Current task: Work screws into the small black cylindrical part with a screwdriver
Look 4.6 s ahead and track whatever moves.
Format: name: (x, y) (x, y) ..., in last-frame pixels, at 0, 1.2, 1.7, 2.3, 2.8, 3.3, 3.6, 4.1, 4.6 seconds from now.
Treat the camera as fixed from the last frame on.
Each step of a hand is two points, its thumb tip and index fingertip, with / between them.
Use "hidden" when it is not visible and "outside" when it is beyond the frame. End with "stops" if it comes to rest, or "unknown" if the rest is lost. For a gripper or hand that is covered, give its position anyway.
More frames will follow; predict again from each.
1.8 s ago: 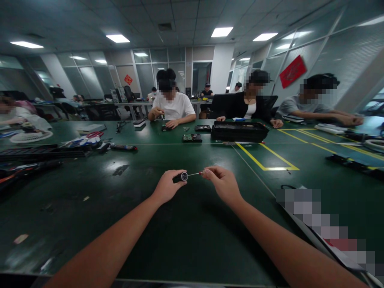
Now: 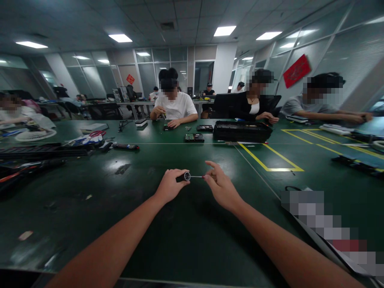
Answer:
small screwdriver: (203, 177) (211, 172) (207, 172) (205, 173) (205, 176) (204, 176) (205, 177) (210, 172) (207, 173)
right hand: (206, 174)/(204, 162) (220, 162)/(217, 168) (213, 165)/(209, 168) (208, 170)/(208, 173) (208, 173)/(203, 165) (207, 174)/(203, 165) (209, 172)/(206, 167) (218, 163)/(214, 168) (212, 167)/(209, 171)

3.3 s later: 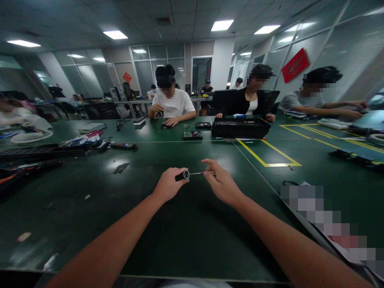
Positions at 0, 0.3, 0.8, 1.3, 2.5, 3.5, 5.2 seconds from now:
small screwdriver: (202, 173) (203, 174) (208, 169) (205, 170) (207, 166) (205, 166) (204, 169)
black cylindrical part with silver rim: (183, 175) (184, 177) (186, 177) (187, 178) (191, 180) (151, 164) hidden
left hand: (188, 180)/(189, 170) (188, 182)/(190, 171) (190, 182)/(192, 171) (192, 183)/(193, 172) (197, 184)/(195, 181) (156, 157)/(158, 155) unknown
right hand: (205, 171)/(200, 162) (207, 169)/(204, 165) (215, 160)/(212, 165) (210, 164)/(207, 168) (210, 165)/(207, 162) (208, 166)/(206, 164) (206, 167)/(204, 166)

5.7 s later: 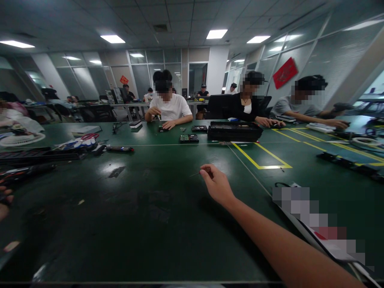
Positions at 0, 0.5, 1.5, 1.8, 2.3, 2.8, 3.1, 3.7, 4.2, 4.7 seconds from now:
small screwdriver: (199, 173) (201, 180) (202, 181) (200, 171) (199, 172) (198, 175) (197, 177) stops
black cylindrical part with silver rim: hidden (38, 189) (182, 179) (180, 178) (179, 177) (181, 179) stops
right hand: (202, 171)/(200, 169) (199, 173)/(197, 172) (204, 168)/(204, 173) (206, 167)/(203, 167) (203, 169)/(200, 173) (201, 169)/(210, 185) (197, 175)/(205, 184) (202, 171)/(196, 168) (200, 173)/(196, 171) (199, 174)/(195, 173)

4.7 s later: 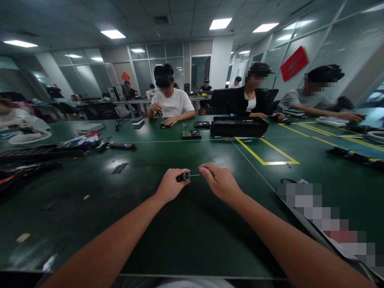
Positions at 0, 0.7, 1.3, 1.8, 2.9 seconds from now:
small screwdriver: (200, 174) (207, 168) (203, 170) (206, 168) (209, 161)
left hand: (189, 181)/(191, 172) (191, 181)/(193, 172) (191, 182)/(193, 172) (191, 182)/(192, 171) (205, 179)/(199, 176)
right hand: (202, 170)/(198, 169) (216, 158)/(212, 162) (206, 166)/(205, 168) (209, 165)/(207, 166) (212, 162)/(209, 158)

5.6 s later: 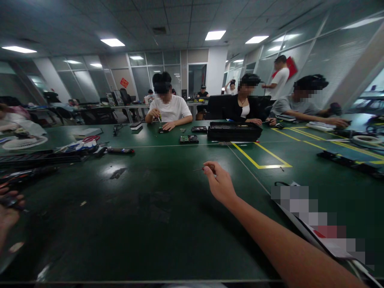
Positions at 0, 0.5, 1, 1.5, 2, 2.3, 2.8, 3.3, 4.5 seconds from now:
small screwdriver: (203, 169) (203, 170) (203, 175) (202, 179) (206, 170) (202, 173) (200, 177) stops
black cylindrical part with silver rim: hidden hidden (64, 179) (157, 164) (186, 179) (185, 179) (184, 179) stops
right hand: (206, 167)/(203, 166) (205, 168)/(203, 165) (203, 169)/(200, 169) (202, 172)/(199, 167) (215, 163)/(210, 164) (207, 169)/(205, 167) (202, 173)/(211, 183) (199, 176)/(206, 180) (201, 171)/(197, 173)

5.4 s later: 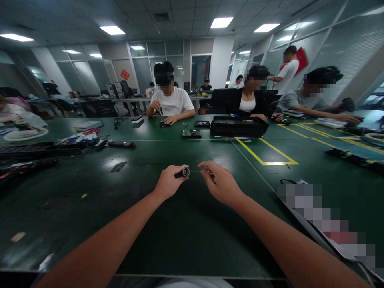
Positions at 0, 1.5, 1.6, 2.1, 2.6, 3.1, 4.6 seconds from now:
right hand: (203, 172)/(198, 169) (207, 164)/(206, 166) (204, 167)/(206, 171) (205, 171)/(200, 166) (206, 170)/(202, 164) (204, 170)/(204, 168) (206, 167)/(201, 168)

